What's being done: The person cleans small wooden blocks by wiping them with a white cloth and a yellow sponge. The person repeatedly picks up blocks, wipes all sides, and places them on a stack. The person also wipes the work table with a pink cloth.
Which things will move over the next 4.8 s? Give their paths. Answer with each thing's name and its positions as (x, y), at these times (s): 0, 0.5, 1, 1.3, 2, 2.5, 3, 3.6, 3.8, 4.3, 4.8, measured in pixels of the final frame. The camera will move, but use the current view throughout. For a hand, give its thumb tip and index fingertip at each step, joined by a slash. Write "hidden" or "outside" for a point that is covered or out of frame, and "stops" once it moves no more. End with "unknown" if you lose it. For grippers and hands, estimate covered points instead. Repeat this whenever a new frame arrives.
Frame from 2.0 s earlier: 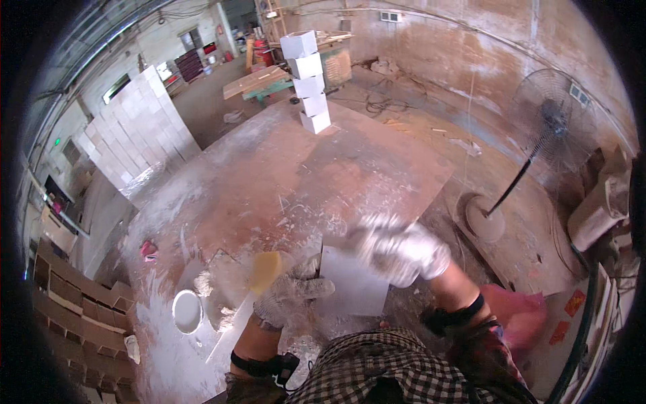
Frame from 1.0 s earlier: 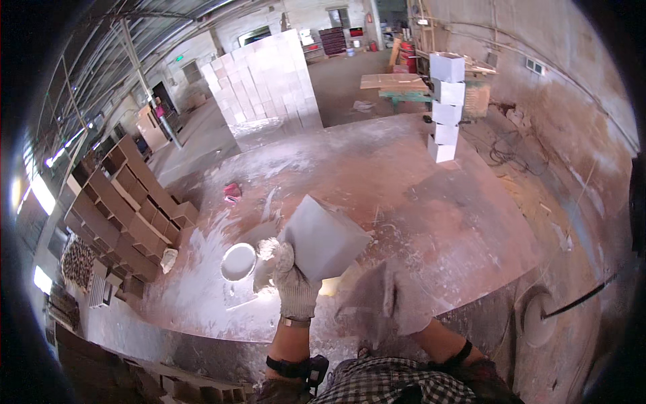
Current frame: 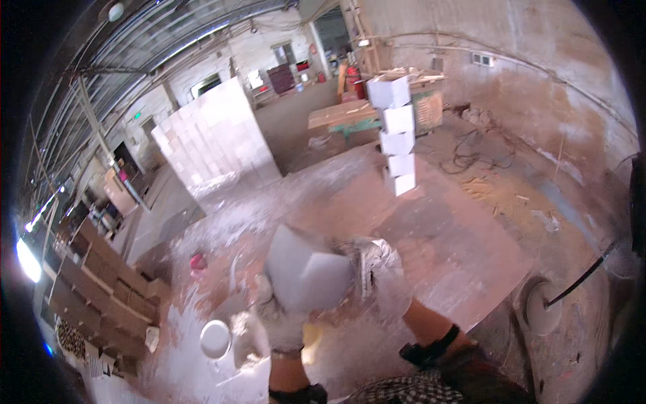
white painted wooden box: (308, 273) (353, 167) (359, 61) (369, 66) (370, 69) (369, 67) (374, 68) (383, 76) stops
grey cloth: (357, 265) (413, 273) (440, 263) (453, 258) (475, 248) (476, 248) (479, 251) (446, 266) (399, 324) (337, 395) (357, 356)
left hand: (263, 282)/(279, 261) (351, 171)/(346, 153) (373, 46)/(360, 50) (383, 53)/(369, 51) (381, 59)/(371, 55) (371, 58)/(364, 55) (369, 54)/(365, 48) (407, 288)/(424, 283) (397, 342)/(395, 329) outside outside
right hand: (367, 254)/(356, 242) (419, 251)/(402, 251) (476, 225)/(470, 225) (475, 224)/(470, 224) (471, 224)/(467, 223) (471, 225)/(467, 224) (470, 231)/(467, 229) (435, 275)/(427, 271) (396, 329)/(384, 321) (346, 393)/(340, 390) (358, 353)/(354, 349)

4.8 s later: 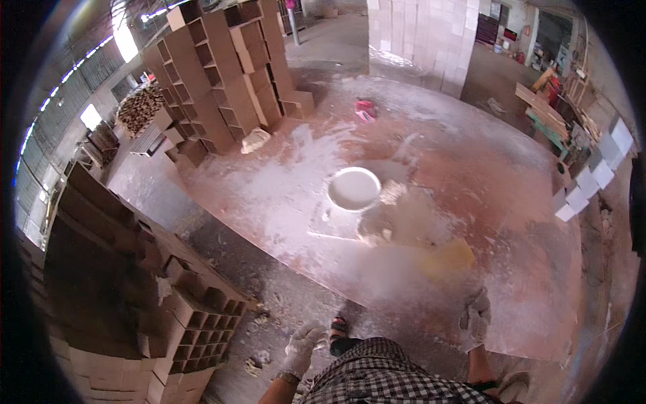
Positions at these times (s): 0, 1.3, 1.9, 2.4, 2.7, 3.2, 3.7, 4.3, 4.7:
grey cloth: (474, 306) (508, 291) stops
pink cloth with black trim: (365, 109) (365, 109) (341, 144) (292, 153) (304, 195) (224, 175) (303, 276) (374, 314) (402, 305)
left hand: (316, 329)/(318, 324) (350, 121)/(358, 108) (334, 164)/(343, 158) (296, 167)/(300, 162) (308, 219)/(312, 211) (207, 183)/(209, 177) (292, 294)/(300, 286) (371, 316)/(375, 314) (314, 299)/(320, 286)
right hand: (473, 304)/(474, 298) (420, 346)/(427, 347) (377, 344)/(386, 343) (380, 360)/(387, 357) (350, 396)/(356, 393) (336, 389)/(341, 386) (325, 383)/(331, 381) (364, 330)/(389, 316) (388, 305)/(400, 290)

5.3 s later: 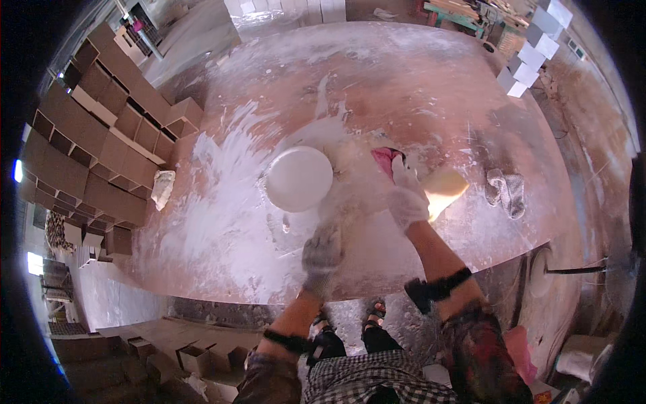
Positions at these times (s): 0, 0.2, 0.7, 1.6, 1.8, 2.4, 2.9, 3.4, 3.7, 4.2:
pink cloth with black trim: (390, 164) (386, 205) (372, 216) (413, 265) (263, 307) (352, 266) (208, 219) (175, 232) (172, 247) (132, 209)
paint-soaked white rag: (328, 224) (290, 288) (222, 331) (188, 332) (183, 333) (174, 332) (164, 337) (141, 323) (141, 331) (136, 334)
left hand: (337, 246)/(334, 228) (301, 304)/(292, 286) (237, 343)/(223, 334) (196, 344)/(188, 332) (192, 346)/(183, 333) (184, 343)/(176, 332) (180, 350)/(168, 340) (159, 338)/(149, 329) (160, 348)/(149, 339) (156, 349)/(146, 343)
right hand: (393, 184)/(396, 163) (361, 206)/(366, 188) (360, 220)/(363, 197) (408, 263)/(409, 245) (268, 313)/(262, 298) (350, 274)/(355, 254) (244, 229)/(243, 213) (220, 246)/(215, 232) (197, 261)/(194, 249) (176, 194)/(177, 199)

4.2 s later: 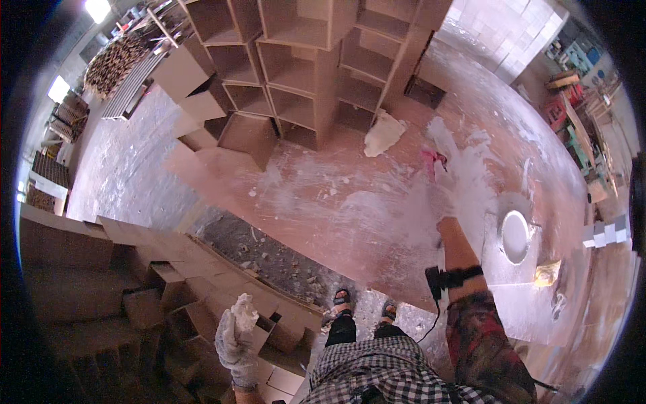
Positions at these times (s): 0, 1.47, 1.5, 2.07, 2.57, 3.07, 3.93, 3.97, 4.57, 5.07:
pink cloth with black trim: (434, 164) (510, 328) (515, 329) (488, 341) (557, 312) (549, 313) stops
paint-soaked white rag: (243, 311) (465, 276) (474, 281) (533, 275) (522, 259) (529, 265) stops
left hand: (252, 331)/(227, 313) (425, 296)/(431, 263) (436, 300)/(443, 269) (512, 287)/(520, 271) (508, 264)/(517, 253) (508, 288)/(517, 277) (402, 191)/(379, 164) (405, 172)/(383, 144) (428, 104)/(412, 99) (433, 88)/(416, 100)
right hand: (450, 180)/(459, 191) (496, 344)/(500, 328) (502, 344)/(507, 329) (476, 344)/(472, 340) (546, 327)/(551, 315) (536, 311)/(546, 304) (509, 297)/(511, 286) (508, 298)/(510, 288) (483, 331)/(487, 322) (499, 311)/(502, 305)

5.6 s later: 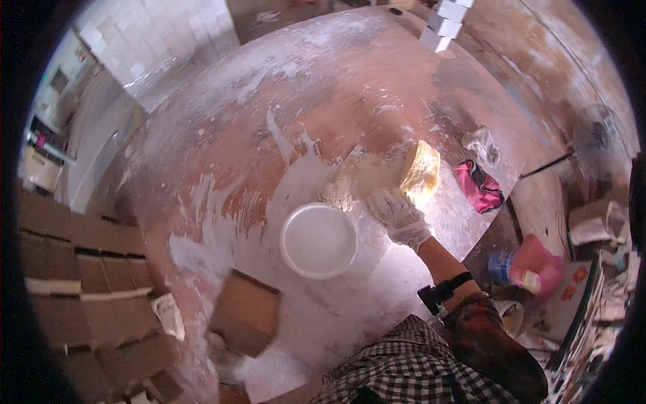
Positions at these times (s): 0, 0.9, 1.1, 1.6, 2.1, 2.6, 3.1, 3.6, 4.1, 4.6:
brown wooden box: (245, 313) (344, 318) (342, 320) (345, 318) (346, 318) (343, 324) stops
paint-soaked white rag: (384, 205) (364, 291) (360, 292) (344, 249) (349, 240) (351, 304) (354, 320) (343, 309) (331, 307) (366, 334)
left hand: (221, 332)/(214, 318) (321, 341)/(324, 313) (320, 341)/(325, 312) (321, 342)/(323, 313) (322, 340)/(326, 312) (323, 338)/(329, 311) (321, 341)/(326, 314) (319, 340)/(327, 311) stops
right hand: (392, 220)/(375, 199) (375, 294)/(354, 286) (365, 295)/(353, 291) (343, 252)/(342, 243) (352, 232)/(347, 234) (362, 301)/(351, 299) (371, 325)/(354, 327) (373, 304)/(355, 301) (342, 314)/(330, 310) (385, 331)/(369, 334)

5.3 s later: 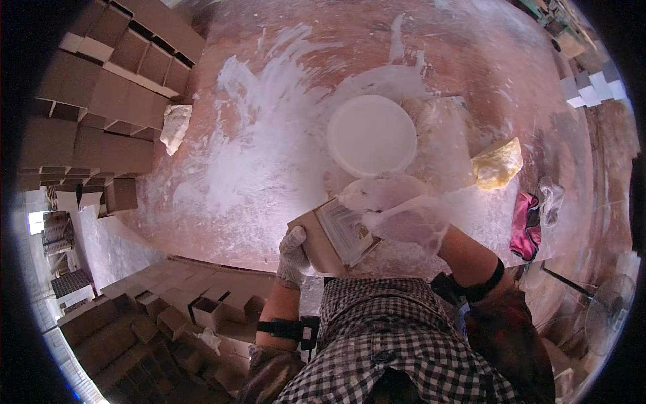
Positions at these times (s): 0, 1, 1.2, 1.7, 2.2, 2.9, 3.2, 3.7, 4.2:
paint-soaked white rag: (355, 197) (353, 205) (359, 202) (375, 227) (403, 204) (386, 206) (349, 251) (356, 261) (343, 228)
right hand: (365, 211)/(353, 199) (357, 216)/(349, 205) (362, 213)/(355, 203) (381, 237)/(380, 236) (399, 224)/(387, 210) (386, 224)/(378, 211) (361, 260)/(345, 244) (374, 278)/(348, 264) (364, 256)/(335, 232)

